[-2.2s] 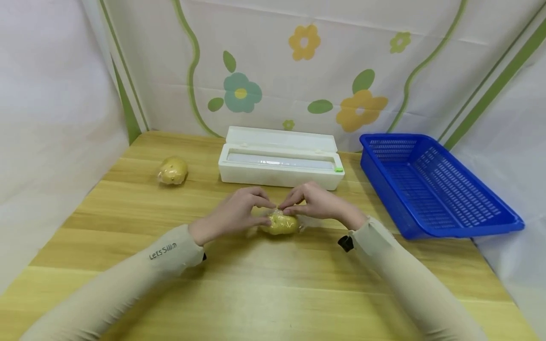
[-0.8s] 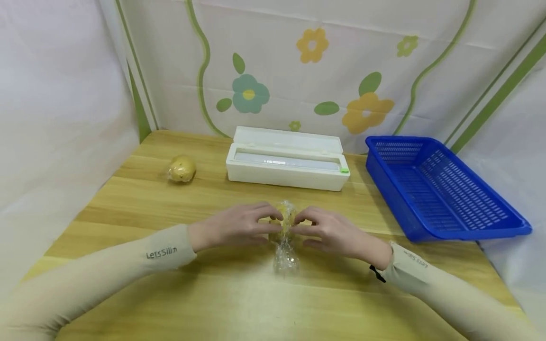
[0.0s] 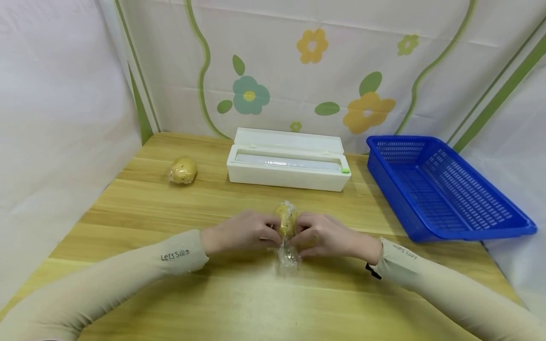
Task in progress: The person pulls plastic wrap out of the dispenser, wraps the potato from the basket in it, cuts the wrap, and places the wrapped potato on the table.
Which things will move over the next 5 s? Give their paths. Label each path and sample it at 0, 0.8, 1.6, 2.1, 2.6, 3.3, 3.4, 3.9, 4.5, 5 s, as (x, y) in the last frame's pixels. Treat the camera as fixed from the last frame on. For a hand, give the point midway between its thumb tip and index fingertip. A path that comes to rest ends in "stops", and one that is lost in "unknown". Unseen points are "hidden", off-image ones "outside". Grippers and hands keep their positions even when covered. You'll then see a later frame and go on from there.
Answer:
left hand: (279, 248) (285, 229) (279, 212) (278, 212) (276, 212) (277, 210) (277, 209) (275, 209) (279, 204) (279, 205)
right hand: (293, 256) (293, 225) (289, 213) (289, 210) (290, 213) (290, 215) (289, 215) (288, 214) stops

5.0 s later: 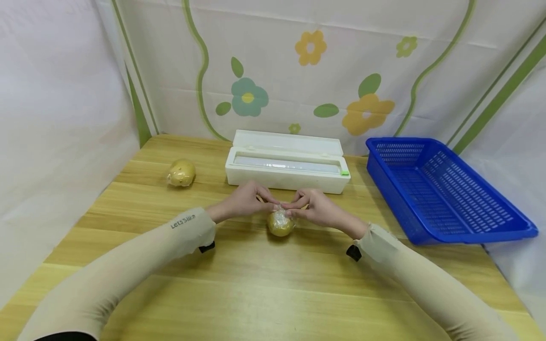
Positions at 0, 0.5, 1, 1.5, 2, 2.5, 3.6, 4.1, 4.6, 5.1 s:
plastic-wrapped yellow potato: (281, 222) (281, 222) (280, 223) (280, 223) (281, 223) (283, 223) (287, 211) (286, 216) (284, 223) (284, 221)
left hand: (278, 208) (279, 209) (281, 210) (281, 210) (279, 206) (275, 216) (282, 211) (283, 213) (279, 212) (278, 220)
right hand: (285, 213) (284, 211) (282, 211) (282, 212) (288, 205) (297, 221) (294, 211) (295, 213) (294, 217) (290, 221)

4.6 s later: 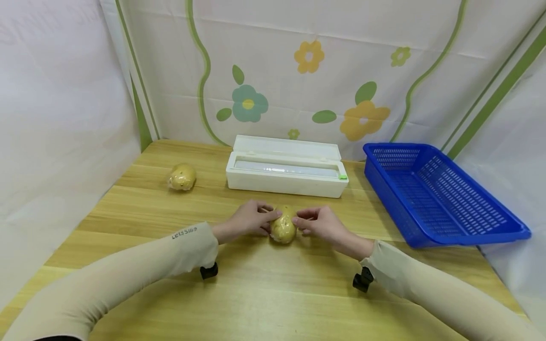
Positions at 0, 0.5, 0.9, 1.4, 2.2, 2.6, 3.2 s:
plastic-wrapped yellow potato: (284, 225) (284, 223) (281, 223) (281, 222) (272, 217) (242, 209) (207, 188)
left hand: (279, 215) (279, 222) (276, 223) (275, 220) (273, 218) (241, 209) (207, 188)
right hand: (294, 219) (290, 224) (288, 222) (291, 221) (307, 218) (310, 218) (313, 218)

